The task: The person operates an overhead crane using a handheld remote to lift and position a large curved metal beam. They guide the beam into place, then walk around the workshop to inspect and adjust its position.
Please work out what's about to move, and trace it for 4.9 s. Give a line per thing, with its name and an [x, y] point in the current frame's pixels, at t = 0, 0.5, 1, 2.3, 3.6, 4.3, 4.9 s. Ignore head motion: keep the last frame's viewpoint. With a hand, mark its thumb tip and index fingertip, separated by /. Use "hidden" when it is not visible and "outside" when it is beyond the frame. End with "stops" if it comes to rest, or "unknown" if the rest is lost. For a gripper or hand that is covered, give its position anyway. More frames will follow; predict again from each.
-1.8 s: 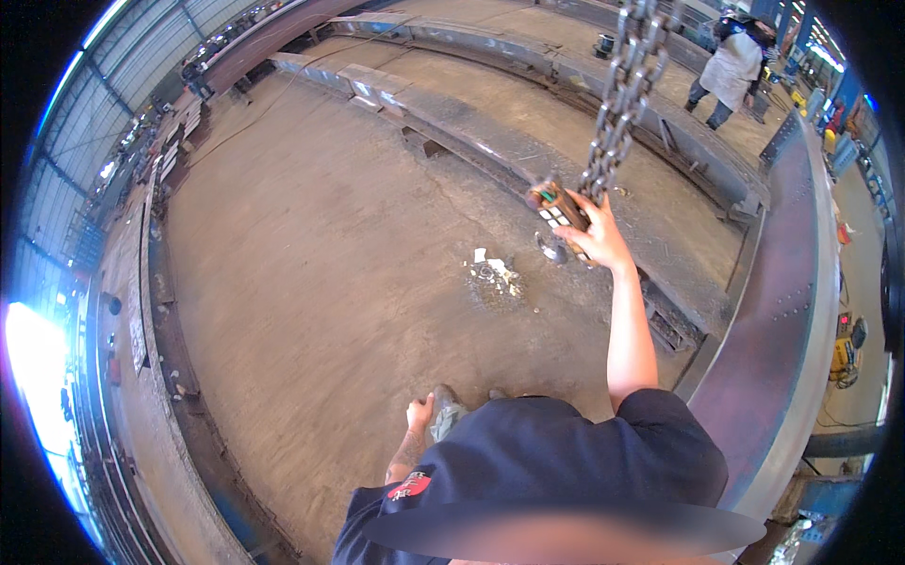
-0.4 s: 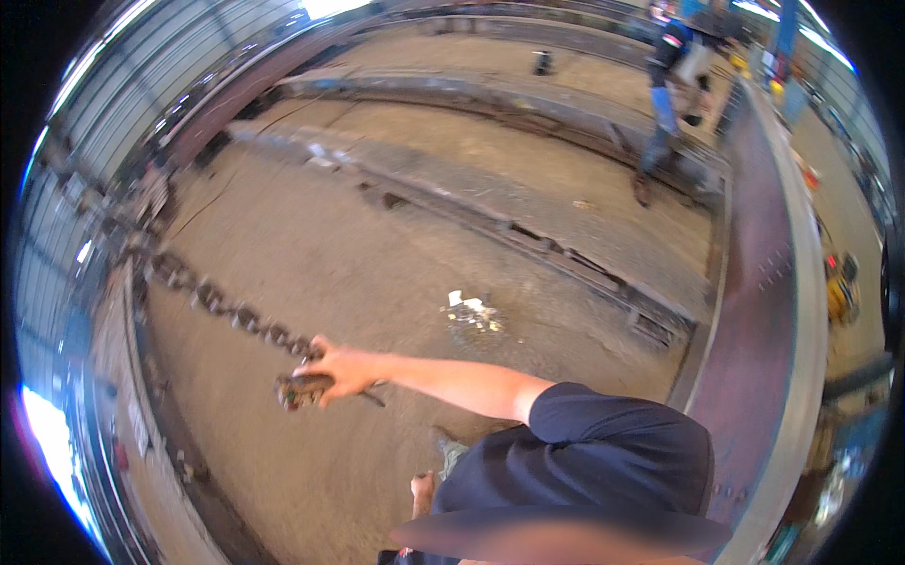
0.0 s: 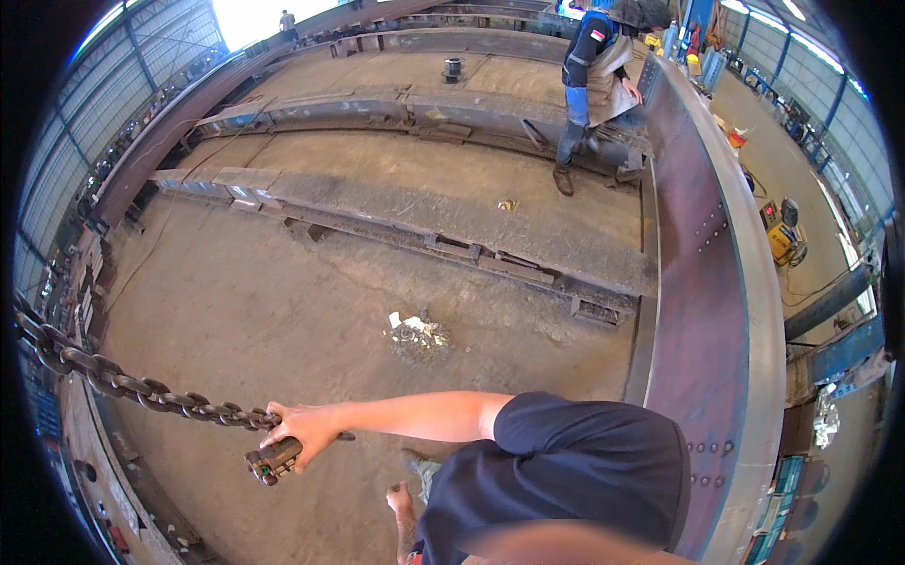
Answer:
crane remote control: [274, 458] [276, 448] [268, 440] [285, 369] [293, 368] [289, 381] [288, 381]
steel lifting chains with hooks: [149, 395] [160, 399] [184, 367] [248, 322] [267, 322] [257, 337] [290, 334]
left hand: [402, 481]/[398, 485] [393, 502]/[390, 507] [366, 481]/[368, 484] [345, 414]/[346, 416] [330, 385]/[329, 384] [330, 400]/[330, 401] [330, 396]/[329, 397]
right hand: [308, 471]/[266, 443] [305, 462]/[266, 439] [289, 454]/[259, 431] [295, 379]/[276, 358] [295, 376]/[287, 355] [295, 388]/[281, 373] [294, 391]/[282, 373]

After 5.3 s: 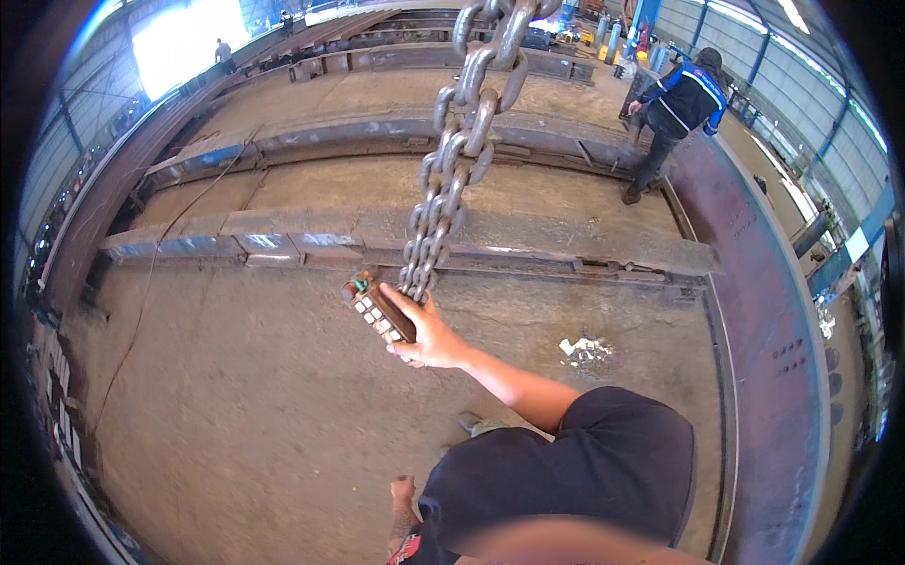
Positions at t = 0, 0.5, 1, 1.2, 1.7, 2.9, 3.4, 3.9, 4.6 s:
crane remote control: [383, 314] [470, 288] [525, 275] [522, 274] [501, 287] [394, 302] [407, 272] [443, 254] [397, 255]
steel lifting chains with hooks: [452, 162] [544, 154] [616, 164] [619, 163] [585, 160] [449, 148] [525, 104] [564, 84] [494, 120]
left hand: [411, 475]/[408, 479] [408, 489]/[404, 493] [400, 490]/[396, 492] [398, 486]/[394, 489] [405, 491]/[400, 495] [410, 497]/[408, 501] [370, 502]/[367, 505] [346, 505]/[344, 508] [360, 411]/[352, 408]
right hand: [392, 351]/[386, 287] [462, 306]/[479, 255] [513, 285]/[538, 249] [511, 284]/[537, 250] [492, 301]/[501, 264] [400, 335]/[386, 295] [400, 302]/[412, 247] [430, 272]/[462, 220] [393, 284]/[404, 234]

